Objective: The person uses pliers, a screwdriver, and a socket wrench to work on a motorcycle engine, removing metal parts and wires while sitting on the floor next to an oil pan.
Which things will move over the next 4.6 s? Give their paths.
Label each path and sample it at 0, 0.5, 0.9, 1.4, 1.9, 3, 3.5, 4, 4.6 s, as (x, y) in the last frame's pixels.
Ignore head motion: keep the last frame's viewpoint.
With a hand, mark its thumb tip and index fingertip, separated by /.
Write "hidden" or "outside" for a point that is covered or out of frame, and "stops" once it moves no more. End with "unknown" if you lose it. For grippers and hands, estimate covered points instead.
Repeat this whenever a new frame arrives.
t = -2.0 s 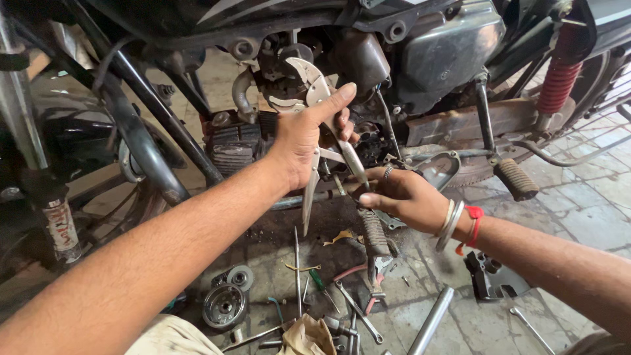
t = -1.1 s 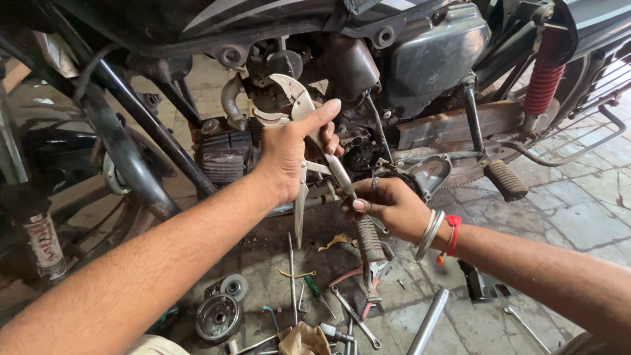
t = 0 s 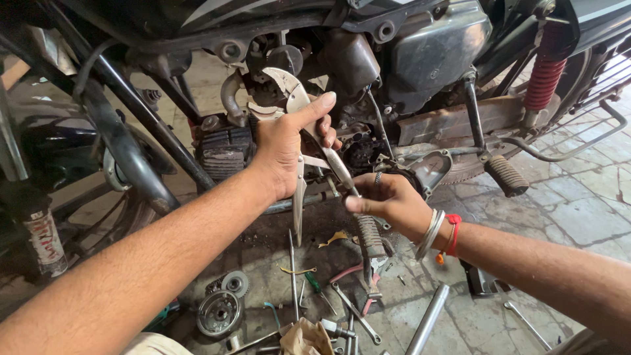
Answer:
silver locking pliers: (306, 148) (305, 149) (303, 151) (304, 152) (305, 155) (339, 174) (327, 175) (336, 179) (330, 175)
left hand: (331, 99)/(323, 109) (332, 100)/(322, 112) (328, 103)/(320, 110) (328, 103)/(321, 114) (330, 108)/(321, 118) (369, 139)/(363, 145) (343, 127)/(345, 142) (362, 165)/(361, 173) (346, 151)/(366, 169)
right hand: (352, 205)/(346, 192) (355, 203)/(346, 188) (357, 196)/(347, 194) (355, 194)/(343, 194) (356, 199)/(346, 196) (345, 236)/(311, 229) (316, 226)/(329, 221) (326, 232)/(327, 226) (355, 233)/(367, 232)

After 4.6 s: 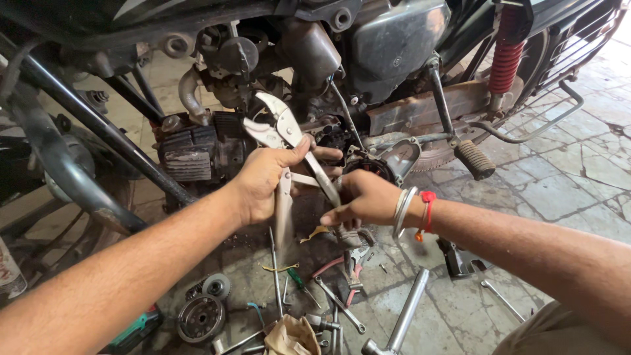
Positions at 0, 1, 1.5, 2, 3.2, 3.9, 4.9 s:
silver locking pliers: (294, 165) (273, 159) (274, 160) (271, 162) (272, 164) (273, 162) (282, 169)
left hand: (307, 139)/(329, 156) (279, 127)/(290, 135) (279, 128)/(290, 136) (277, 131)/(288, 138) (277, 133)/(291, 143) (276, 131)/(288, 140) (288, 143)/(296, 156)
right hand: (324, 222)/(337, 220) (322, 212)/(317, 197) (323, 212)/(314, 195) (330, 211)/(334, 201) (324, 207)/(311, 191) (289, 240)/(310, 165) (291, 243)/(311, 214)

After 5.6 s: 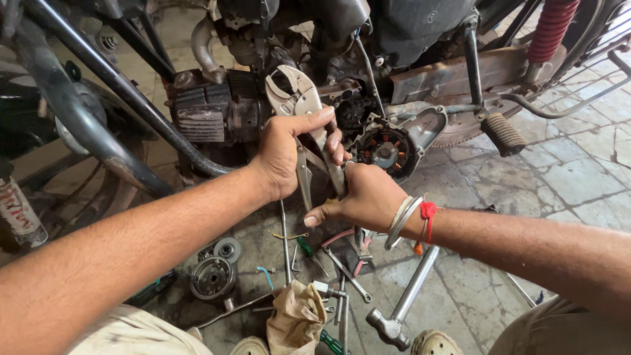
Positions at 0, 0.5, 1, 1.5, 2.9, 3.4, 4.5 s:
silver locking pliers: (308, 138) (290, 135) (291, 134) (291, 135) (312, 138) (316, 151) (310, 160)
left hand: (328, 107)/(332, 126) (286, 77)/(301, 100) (286, 73)/(301, 98) (287, 73)/(303, 100) (320, 98)/(324, 110) (324, 121)/(329, 133) (314, 114)/(322, 128)
right hand: (314, 225)/(345, 197) (339, 186)/(357, 174) (350, 180)/(342, 178) (354, 187)/(355, 169) (328, 198)/(342, 119) (329, 206)/(345, 167) (325, 219)/(332, 186)

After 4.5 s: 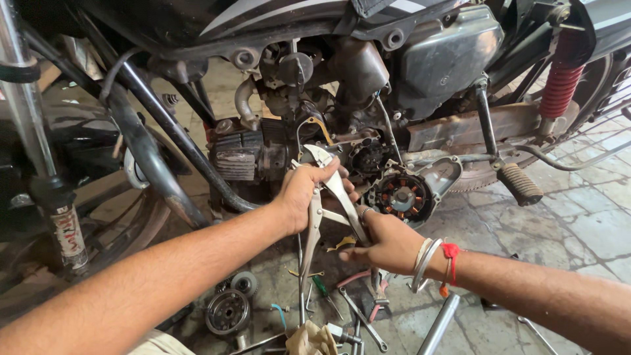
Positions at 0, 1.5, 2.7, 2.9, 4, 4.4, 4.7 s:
silver locking pliers: (330, 202) (327, 207) (347, 214) (348, 217) (327, 207) stops
left hand: (335, 161)/(342, 174) (325, 159)/(338, 175) (360, 179)/(360, 192) (358, 180)/(360, 194) (324, 156)/(335, 172) stops
right hand: (343, 258)/(350, 226) (378, 271)/(382, 249) (355, 271)/(376, 221) (358, 275)/(370, 211) (365, 268)/(377, 250) (364, 271)/(346, 239) (365, 267)/(364, 235)

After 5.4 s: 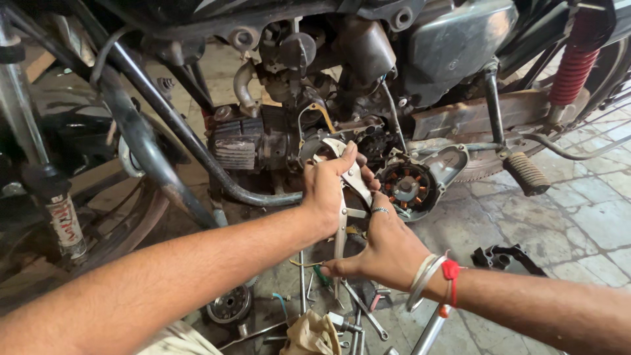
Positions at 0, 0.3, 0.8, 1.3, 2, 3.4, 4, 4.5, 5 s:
silver locking pliers: (349, 194) (353, 197) (356, 211) (354, 222) (340, 219) (377, 234) (336, 197) (333, 185) (335, 186)
left hand: (352, 146)/(359, 161) (356, 149)/(362, 164) (372, 174)/(370, 183) (369, 183)/(369, 197) (352, 164)/(362, 182) (402, 192)/(399, 201) (344, 172)/(345, 174) (337, 159)/(336, 165) (349, 172)/(335, 173)
right hand: (324, 270)/(376, 173) (337, 270)/(379, 186) (358, 265)/(376, 231) (350, 282)/(372, 213) (380, 297)/(352, 280) (351, 266)/(365, 281) (321, 207)/(327, 217) (320, 191)/(321, 204) (325, 193)/(320, 203)

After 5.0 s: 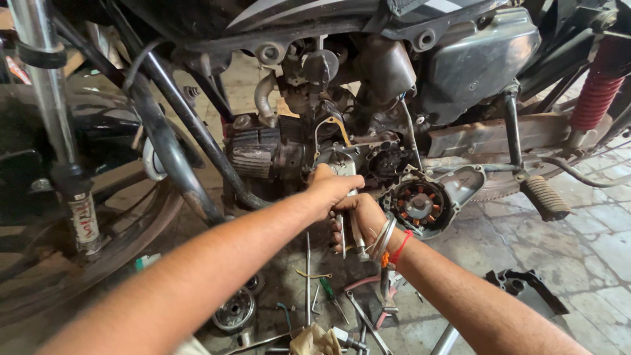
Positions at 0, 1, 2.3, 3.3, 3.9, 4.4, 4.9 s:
left hand: (362, 183)/(347, 184) (364, 176)/(354, 173) (357, 177)/(349, 172) (356, 192)/(356, 200) (359, 187)/(359, 204) (357, 189)/(352, 191) (359, 185)/(355, 190)
right hand: (337, 204)/(332, 214) (341, 212)/(333, 215) (335, 220)/(322, 218) (314, 225)/(315, 231) (318, 213)/(312, 218) (334, 240)/(331, 251) (347, 251)/(345, 254)

